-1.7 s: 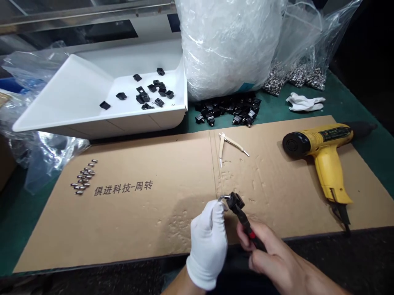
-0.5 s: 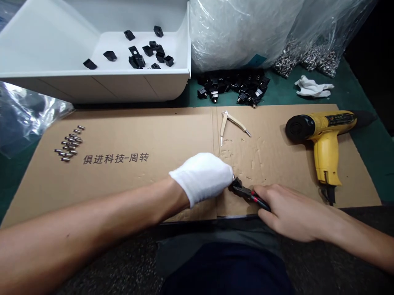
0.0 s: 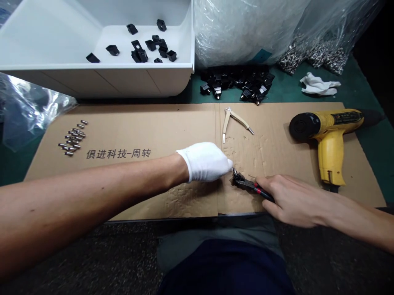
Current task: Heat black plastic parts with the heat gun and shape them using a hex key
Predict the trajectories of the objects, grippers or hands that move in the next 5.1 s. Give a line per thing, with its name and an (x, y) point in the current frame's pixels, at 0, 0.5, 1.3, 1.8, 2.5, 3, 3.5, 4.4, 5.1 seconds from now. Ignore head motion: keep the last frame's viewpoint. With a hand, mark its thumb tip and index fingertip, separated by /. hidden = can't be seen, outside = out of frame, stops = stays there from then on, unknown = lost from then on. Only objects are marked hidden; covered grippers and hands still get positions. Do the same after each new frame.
silver hex key: (233, 170) (233, 166) (236, 170) (233, 168) (229, 165) (218, 162) (208, 163) (191, 166) (188, 154)
red and black pliers: (255, 188) (257, 193) (267, 202) (266, 191) (260, 200) (248, 192) (240, 193) hidden hidden
black plastic part: (238, 179) (246, 172) (248, 176) (245, 170) (242, 178) (233, 172) (228, 177) hidden hidden
small metal insert: hidden hidden hidden hidden (237, 170) (229, 166) (228, 167) (188, 160) (193, 151)
left hand: (217, 169)/(219, 174) (231, 171)/(235, 185) (234, 173)/(240, 171) unknown
right hand: (267, 199)/(267, 197) (254, 203)/(259, 202) (279, 235)/(270, 217) (286, 230)/(270, 211) (264, 218)/(261, 214) (249, 203)/(249, 202) (244, 204)/(243, 201) unknown

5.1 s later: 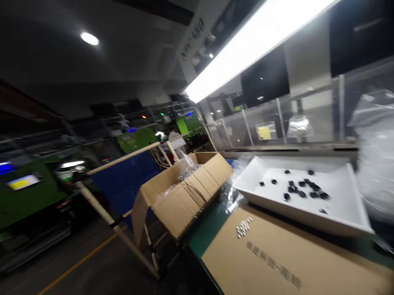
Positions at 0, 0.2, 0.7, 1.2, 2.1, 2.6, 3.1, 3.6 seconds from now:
left hand: (287, 242)/(286, 241) outside outside outside outside outside outside outside

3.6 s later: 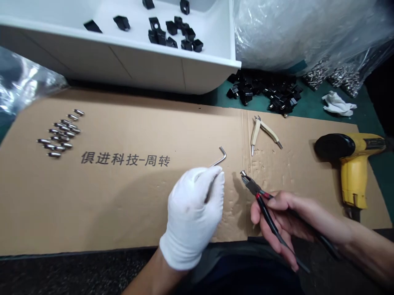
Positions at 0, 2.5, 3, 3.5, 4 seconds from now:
silver hex key: (215, 163) (209, 168) stops
red and black pliers: (265, 203) (257, 189) (254, 163) (250, 159) (252, 158)
small metal insert: (243, 174) (245, 155) (247, 139) stops
yellow heat gun: (352, 156) (357, 147) (371, 204) (341, 190) (340, 188)
left hand: (218, 177)/(221, 170) (263, 180)/(259, 198) (258, 164)/(256, 180) stops
right hand: (265, 203)/(255, 224) (344, 164)/(348, 163) (368, 234)/(335, 234) (344, 217)/(316, 226) (344, 216)/(320, 224)

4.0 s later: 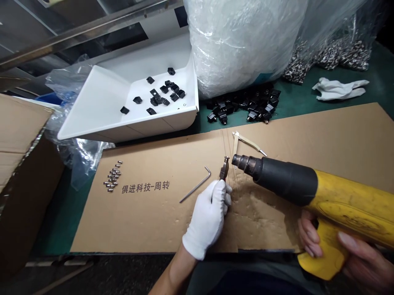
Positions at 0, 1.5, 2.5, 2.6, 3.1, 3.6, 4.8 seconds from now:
yellow heat gun: (323, 197) (322, 196) (321, 195) (321, 195) (320, 195) (319, 195) (315, 196)
right hand: (337, 230)/(313, 239) (339, 231)/(315, 238) (341, 231)/(315, 239) (340, 230)/(315, 238) (341, 230)/(315, 237) (341, 231)/(314, 236) (343, 234)/(302, 232)

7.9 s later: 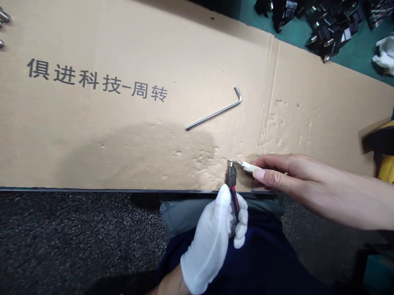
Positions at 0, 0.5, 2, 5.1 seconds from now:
small metal insert: (231, 163) (231, 163) (231, 162) outside
right hand: (255, 176)/(248, 183) (254, 176)/(238, 172) (245, 170)/(269, 190) unknown

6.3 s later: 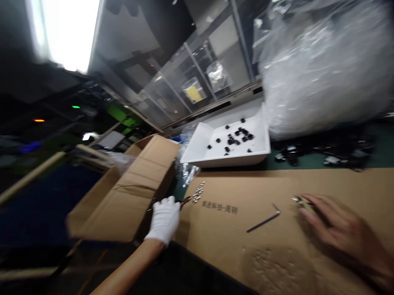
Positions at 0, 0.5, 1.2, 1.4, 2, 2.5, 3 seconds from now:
red and black pliers: (183, 202) (282, 177) (282, 161) (293, 162) (297, 158) (300, 158) (298, 171)
cream-handled cutters: (306, 206) (359, 229) (373, 223) (370, 224) (371, 221) (372, 218) (386, 172)
left hand: (177, 208)/(175, 210) (282, 185)/(273, 186) (287, 167)/(273, 172) (299, 167)/(283, 171) (302, 165)/(285, 166) (303, 164)/(289, 164) (303, 174)/(297, 181)
right hand: (301, 211)/(297, 197) (354, 239)/(351, 209) (365, 237)/(369, 203) (361, 237)/(365, 203) unknown

